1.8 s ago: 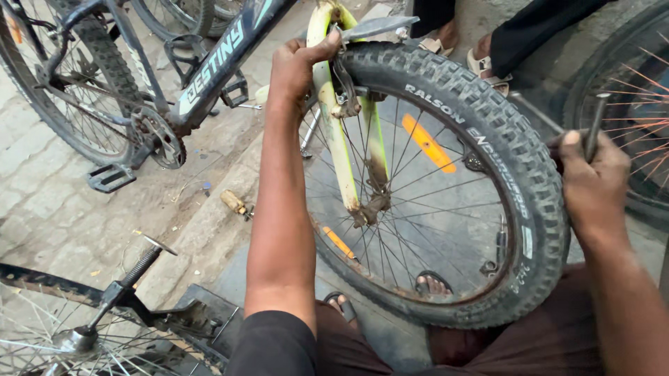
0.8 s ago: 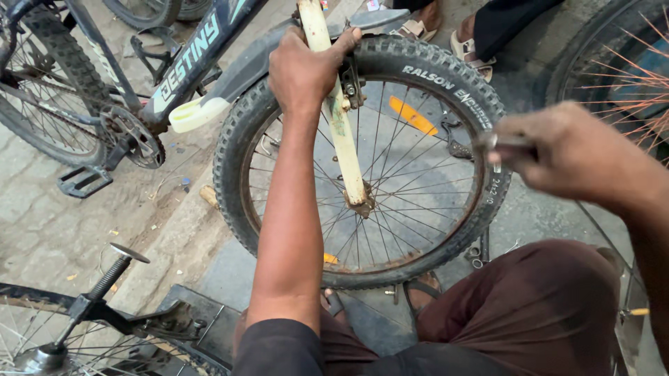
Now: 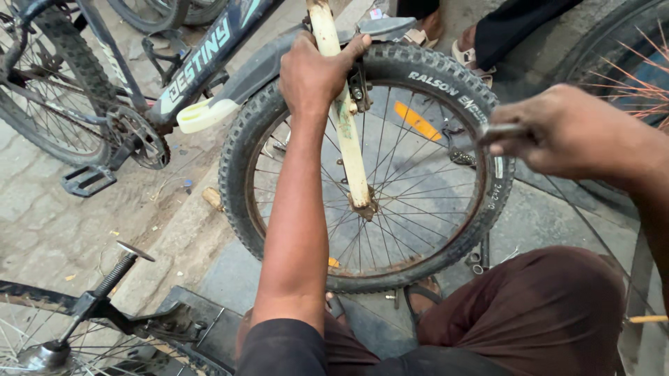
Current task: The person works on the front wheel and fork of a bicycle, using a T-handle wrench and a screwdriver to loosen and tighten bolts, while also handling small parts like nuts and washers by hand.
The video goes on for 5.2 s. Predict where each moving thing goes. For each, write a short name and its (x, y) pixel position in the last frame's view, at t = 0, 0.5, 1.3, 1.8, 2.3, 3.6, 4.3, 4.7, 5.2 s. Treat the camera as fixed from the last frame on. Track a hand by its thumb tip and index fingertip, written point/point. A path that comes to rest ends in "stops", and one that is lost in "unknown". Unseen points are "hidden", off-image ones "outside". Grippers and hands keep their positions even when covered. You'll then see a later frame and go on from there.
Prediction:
metal T-handle socket wrench: (497, 132) (504, 108) (515, 99) (465, 140) (429, 139) (398, 175) (388, 181) (385, 179) (375, 176)
left hand: (367, 42)/(322, 58) (367, 41)/(321, 56) (367, 43)/(322, 56) (363, 39)/(322, 50) (364, 38)/(324, 51) (374, 43)/(334, 72) (368, 43)/(333, 66) stops
right hand: (496, 144)/(490, 131) (509, 118)/(509, 110) (519, 106)/(519, 101) (509, 170)/(514, 161) (474, 179)/(473, 171) (396, 228)/(406, 220) (377, 236)/(400, 237) (379, 268)/(398, 239) (354, 267)/(392, 237)

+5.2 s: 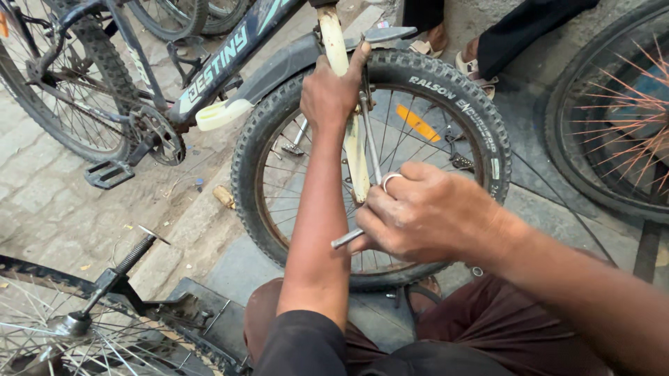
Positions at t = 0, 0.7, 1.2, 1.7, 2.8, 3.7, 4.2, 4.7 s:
metal T-handle socket wrench: (374, 159) (383, 169) (384, 171) (387, 174) (383, 175) (601, 188) (632, 227) (568, 204)
bicycle front wheel with pale yellow fork: (365, 196) (359, 193) (359, 193) (359, 193) (359, 193) (360, 194) (360, 192) (349, 215)
left hand: (367, 46)/(337, 70) (368, 127)/(391, 136) (340, 94)/(383, 79) (335, 100)/(383, 80) (338, 97)/(384, 79) (467, 146)/(433, 125) (475, 142)/(444, 136) (452, 158)/(431, 163)
right hand: (354, 240)/(389, 214) (368, 254)/(394, 228) (377, 262)/(396, 234) (380, 270)/(410, 254) (370, 263)/(402, 255) (664, 289)/(663, 303) outside/(649, 312) (534, 217)/(514, 208)

